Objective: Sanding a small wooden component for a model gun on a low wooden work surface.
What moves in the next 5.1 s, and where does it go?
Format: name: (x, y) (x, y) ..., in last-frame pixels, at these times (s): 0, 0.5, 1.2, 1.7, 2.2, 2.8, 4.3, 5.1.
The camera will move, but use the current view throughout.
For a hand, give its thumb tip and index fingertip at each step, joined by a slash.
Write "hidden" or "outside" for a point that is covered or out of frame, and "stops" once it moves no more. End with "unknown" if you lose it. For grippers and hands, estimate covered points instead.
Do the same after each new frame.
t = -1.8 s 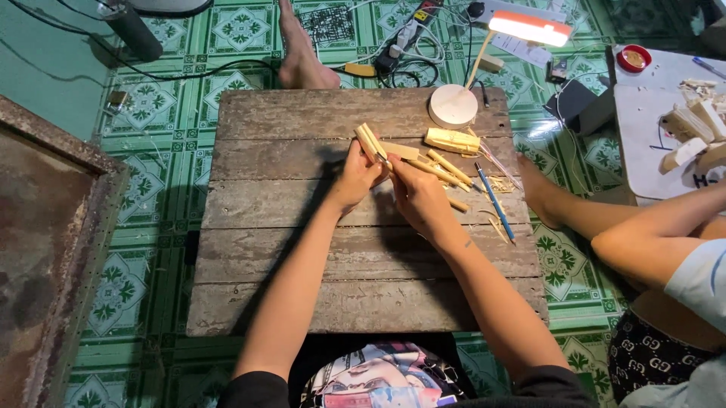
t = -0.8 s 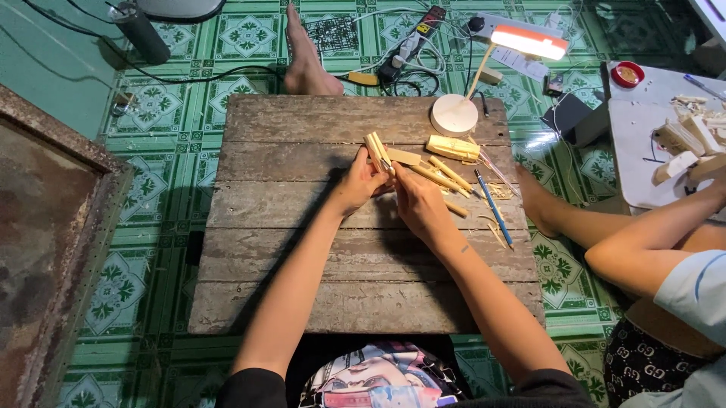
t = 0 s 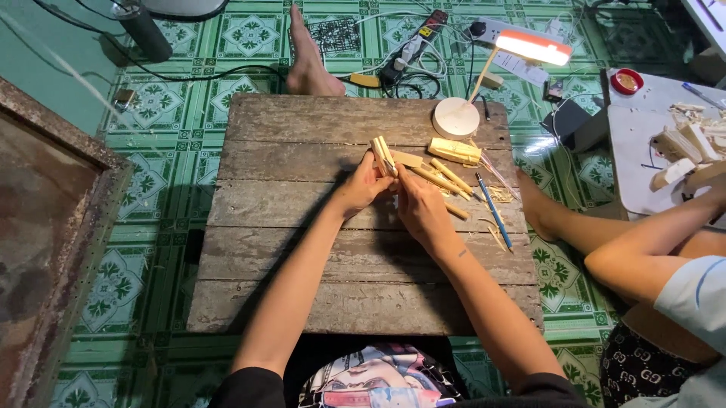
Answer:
small grooved wooden piece: (383, 156) (384, 157) (386, 152) (383, 156) (386, 154) (384, 151) (386, 158) (362, 192)
wooden-handled carving knife: (396, 175) (395, 174) (400, 171) (397, 173) (398, 171) (399, 166) (398, 171) (394, 198)
left hand: (396, 179)/(390, 153) (400, 178)/(395, 161) (398, 177)/(391, 144) (391, 176)/(394, 154) (404, 166)/(399, 151) (405, 159)/(398, 145) (398, 172)/(386, 148) (375, 202)/(360, 173)
right hand: (396, 184)/(392, 163) (396, 185)/(393, 162) (398, 179)/(400, 157) (398, 179)/(394, 161) (397, 178)/(393, 162) (397, 173)/(395, 162) (398, 180)/(396, 162) (399, 210)/(394, 200)

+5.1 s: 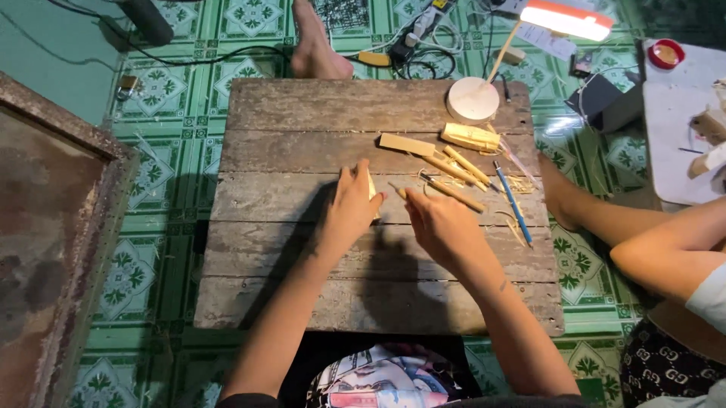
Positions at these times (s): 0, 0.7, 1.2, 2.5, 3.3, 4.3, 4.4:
small grooved wooden piece: (370, 186) (366, 197) (364, 201) stops
wooden-handled carving knife: (403, 195) (381, 214) (378, 215) (383, 207) (378, 214) (374, 216) (373, 216)
left hand: (383, 196)/(368, 166) (377, 256)/(371, 213) (368, 263)/(372, 208) (376, 252)/(365, 210) (377, 261)/(381, 234) (383, 260)/(377, 219) (383, 261)/(375, 219)
right hand: (408, 208)/(403, 197) (390, 243)/(388, 205) (388, 249)/(384, 206) (392, 235)/(387, 198) (387, 238)/(378, 202) stops

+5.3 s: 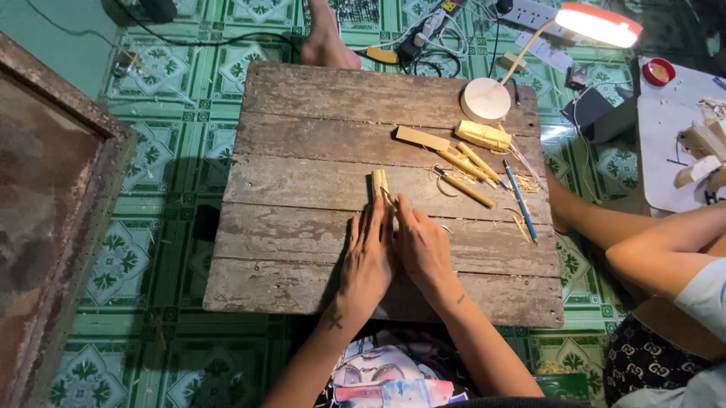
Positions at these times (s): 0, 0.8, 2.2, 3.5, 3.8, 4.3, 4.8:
small grooved wooden piece: (381, 189) (381, 190) (389, 176) (390, 210) stops
wooden-handled carving knife: (394, 202) (391, 184) (444, 165) (422, 228) (413, 226) (409, 232) (408, 231)
left hand: (385, 243)/(386, 200) (389, 249)/(380, 255) (394, 180)/(384, 153) (402, 227)/(378, 185) (409, 247)/(387, 204) (407, 241)/(390, 205) (407, 239)/(390, 204)
right hand: (401, 233)/(402, 194) (393, 195)/(390, 184) (426, 170)/(433, 168) (426, 244)/(424, 220) (420, 240)/(415, 226) (416, 242)/(411, 230) (413, 242)/(412, 227)

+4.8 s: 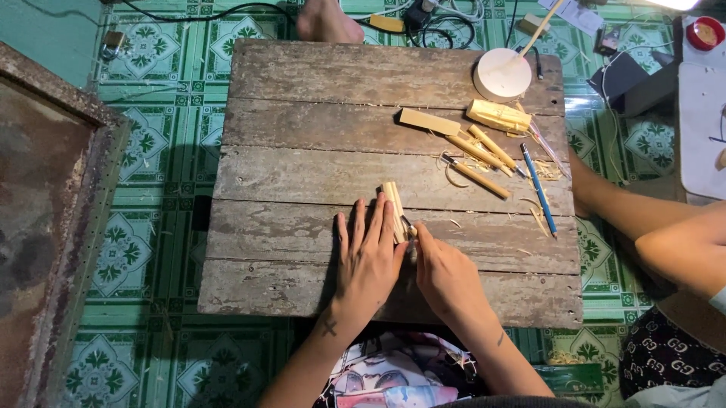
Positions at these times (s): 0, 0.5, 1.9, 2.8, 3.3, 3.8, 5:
wooden-handled carving knife: (412, 231) (410, 231) (406, 226) (406, 211) (406, 212) (406, 219) (407, 222)
left hand: (411, 240)/(391, 201) (408, 239)/(390, 199) (395, 244)/(393, 206) (387, 245)/(394, 204) (395, 248)/(393, 206) (395, 245)/(389, 205) (406, 245)/(390, 203)
right hand: (418, 244)/(416, 226) (420, 253)/(417, 224) (411, 255)/(412, 220) (408, 243)/(411, 205) (407, 244)/(411, 209) (408, 248)/(419, 212) (415, 250)/(411, 218)

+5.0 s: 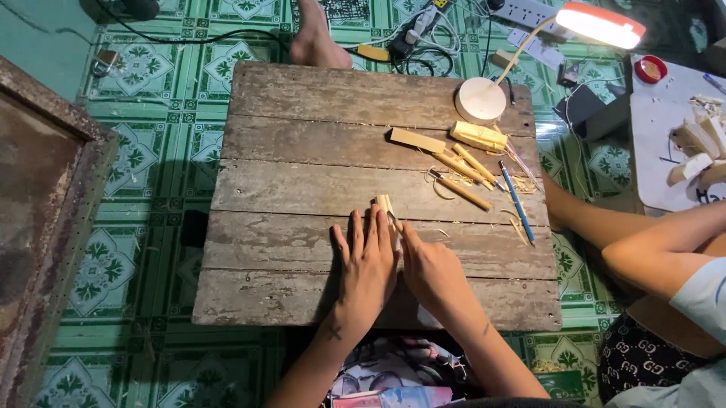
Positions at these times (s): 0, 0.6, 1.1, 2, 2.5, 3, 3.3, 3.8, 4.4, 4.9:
wooden-handled carving knife: (399, 228) (399, 230) (398, 228) (402, 229) (396, 225) (394, 220) (390, 213) (389, 209) (416, 227) (407, 241)
left hand: (399, 250)/(384, 209) (387, 244)/(385, 209) (379, 244)/(385, 208) (402, 246)/(384, 210) (380, 247)/(381, 207) (377, 250)/(381, 207) (381, 250)/(379, 208) (378, 247)/(379, 208) (409, 251)/(389, 211) (404, 253)/(392, 211)
right hand: (407, 254)/(403, 225) (403, 263)/(401, 229) (406, 263)/(402, 225) (408, 251)/(401, 225) (406, 258)/(400, 221) (401, 254)/(398, 217) (404, 247)/(397, 210) (401, 243)/(393, 205) (423, 250)/(421, 223) (411, 261)/(409, 239)

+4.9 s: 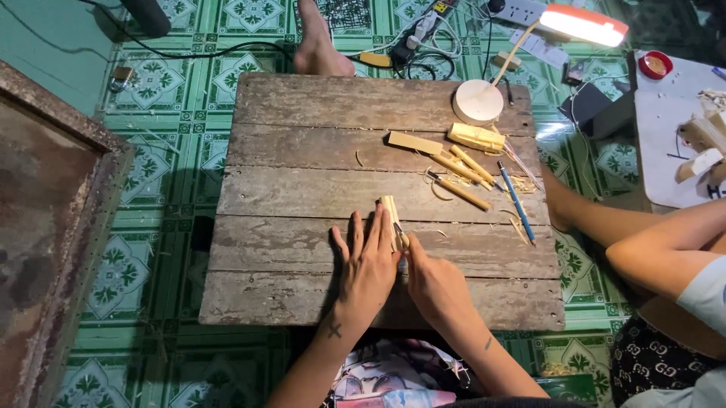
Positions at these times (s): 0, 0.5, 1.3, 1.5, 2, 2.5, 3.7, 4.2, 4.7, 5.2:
small grooved wooden piece: (390, 221) (390, 217) (393, 217) (392, 214) (392, 213) (392, 217) (381, 145) (370, 147) (365, 150) (364, 153)
wooden-handled carving knife: (405, 240) (402, 234) (405, 234) (402, 229) (402, 227) (403, 229) (396, 159) (392, 166) (383, 171) (381, 170)
left hand: (402, 253)/(388, 211) (403, 248)/(388, 212) (407, 250)/(390, 212) (392, 247)/(391, 212) (381, 248)/(391, 211) (400, 247)/(390, 211) (386, 167)/(361, 122) (383, 163)/(362, 116) (374, 159)/(366, 126) (385, 161)/(370, 139)
right hand: (409, 260)/(407, 239) (406, 269)/(410, 233) (412, 253)/(409, 233) (409, 261)/(410, 230) (407, 265)/(410, 226) (410, 262)/(411, 227) (401, 176)/(395, 150) (397, 182)/(390, 160) (390, 188)/(383, 164) (387, 190)/(386, 162)

